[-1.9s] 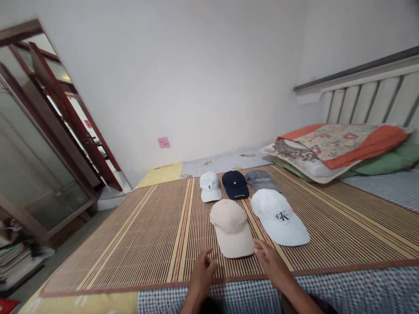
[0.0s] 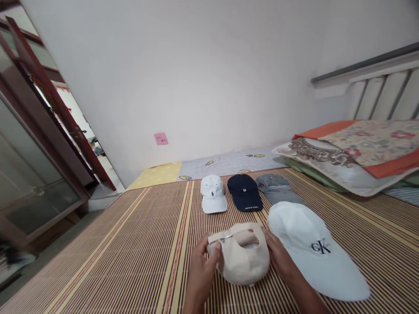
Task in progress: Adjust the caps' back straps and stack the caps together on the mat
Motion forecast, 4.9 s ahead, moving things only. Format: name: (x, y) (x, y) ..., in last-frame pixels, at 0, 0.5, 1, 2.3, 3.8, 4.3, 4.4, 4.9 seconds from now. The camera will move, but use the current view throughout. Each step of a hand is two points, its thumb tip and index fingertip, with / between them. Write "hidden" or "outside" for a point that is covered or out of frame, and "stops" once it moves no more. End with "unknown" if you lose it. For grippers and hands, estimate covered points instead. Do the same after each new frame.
beige baseball cap: (242, 255) (247, 266) (244, 265) (247, 268) (131, 264) stops
white CK logo cap: (315, 248) (315, 248) (315, 248) (315, 248) (315, 248) (290, 235) (277, 230) (254, 226)
left hand: (221, 242)/(222, 244) (227, 261)/(226, 262) (235, 256)/(230, 266) (222, 254)/(226, 265) unknown
right hand: (259, 229)/(247, 227) (257, 229)/(252, 229) (239, 263)/(235, 264) (257, 240)/(252, 240) (319, 219)/(327, 213) (298, 223)/(299, 228) (291, 220)/(292, 226) (272, 235)/(266, 234)

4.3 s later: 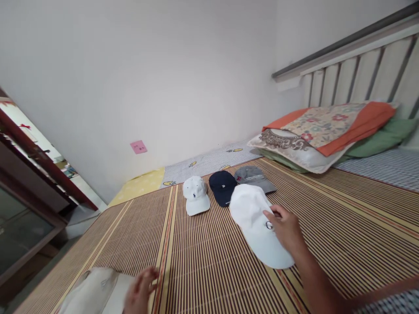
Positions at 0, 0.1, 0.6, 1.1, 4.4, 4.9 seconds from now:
white CK logo cap: (259, 223) (246, 222) (224, 223) (255, 280) (101, 294) (101, 294)
white cap with small dark logo: (196, 195) (196, 195) (196, 195) (196, 195) (196, 192) (218, 222)
left hand: (150, 266)/(154, 266) (184, 252)/(190, 250) (205, 223)/(200, 207) (241, 249)/(236, 258) (189, 203)/(192, 203) (238, 255)/(234, 249)
right hand: (265, 210)/(267, 215) (257, 210)/(260, 215) (241, 228)/(236, 228) (228, 266)/(219, 238) (239, 233)/(237, 233) (239, 215)/(232, 213)

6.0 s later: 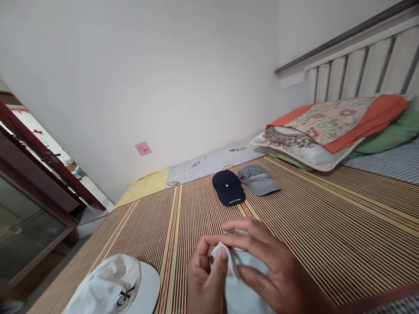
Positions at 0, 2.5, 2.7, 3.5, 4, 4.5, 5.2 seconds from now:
white cap with small dark logo: (244, 279) (156, 242) stops
navy baseball cap: (228, 188) (228, 188) (228, 188) (228, 184) (206, 219) (210, 235) (220, 248)
left hand: (227, 247)/(225, 247) (149, 234)/(144, 234) (207, 224)/(206, 222) (222, 194)/(225, 195) (239, 233)/(238, 233) (209, 241)/(204, 234) (200, 240)/(200, 228)
right hand: (234, 267)/(222, 240) (241, 229)/(237, 226) (243, 231)/(241, 230) (250, 220)/(248, 219) (243, 212)/(241, 213) (238, 213)/(237, 217) (234, 231)/(231, 227)

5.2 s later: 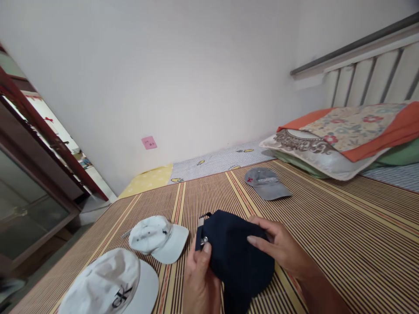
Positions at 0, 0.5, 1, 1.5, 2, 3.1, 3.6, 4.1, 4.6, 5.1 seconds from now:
navy baseball cap: (236, 255) (247, 280) (278, 284) (254, 285) (244, 266) (156, 237) (151, 235) stops
gray cap with white lettering: (267, 183) (267, 183) (267, 183) (267, 183) (267, 183) (267, 183) (267, 183) (265, 184) (215, 214) (228, 254)
left hand: (209, 242)/(208, 228) (237, 259)/(242, 260) (249, 264)/(253, 268) (201, 251)/(207, 241) (210, 239)/(215, 227) (171, 251)/(173, 248) (178, 250)/(181, 246) (173, 249)/(175, 243) (190, 233)/(201, 225) (201, 244)/(200, 239)
right hand: (246, 235)/(242, 230) (235, 275)/(226, 248) (259, 241)/(246, 236) (265, 222)/(256, 218) (243, 237)/(233, 228) (243, 229)/(239, 227) (272, 204)/(270, 202) (271, 190)/(268, 191) (236, 221)/(237, 227) (243, 217)/(230, 220)

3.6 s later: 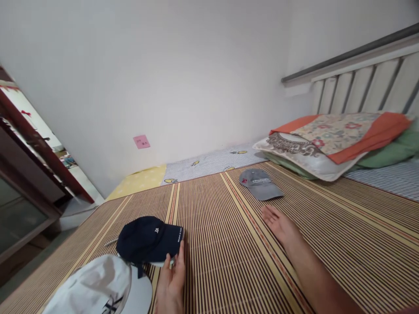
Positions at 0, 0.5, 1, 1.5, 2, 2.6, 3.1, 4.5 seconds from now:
gray cap with white lettering: (260, 184) (258, 185) (209, 215) (223, 255) (232, 262) (239, 267) stops
left hand: (173, 254)/(176, 249) (167, 252)/(169, 246) (186, 235)/(197, 227) (200, 246)/(198, 240) (211, 249)/(211, 254) (203, 240)/(206, 242) (213, 247)/(210, 260) (226, 251)/(215, 248)
right hand: (266, 204)/(265, 202) (265, 190)/(262, 191) (233, 222)/(234, 228) (241, 217)/(226, 221) (224, 251)/(214, 242) (224, 249)/(221, 242) (226, 256)/(218, 251) (227, 254)/(217, 252)

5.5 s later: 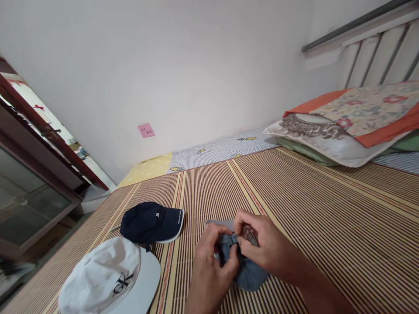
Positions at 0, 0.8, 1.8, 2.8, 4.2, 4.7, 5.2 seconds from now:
gray cap with white lettering: (244, 258) (242, 258) (232, 259) (226, 244) (174, 235) (150, 239) (147, 232)
left hand: (232, 246)/(233, 239) (229, 244)/(226, 235) (211, 232)/(204, 229) (200, 226)/(201, 231) (153, 227)/(151, 224) (191, 233)/(190, 228) (184, 237)/(174, 225)
right hand: (242, 241)/(242, 240) (237, 230)/(233, 230) (232, 234)/(240, 243) (235, 257)/(222, 218) (232, 233)/(225, 216) (228, 243)/(222, 232) (227, 242)/(222, 233)

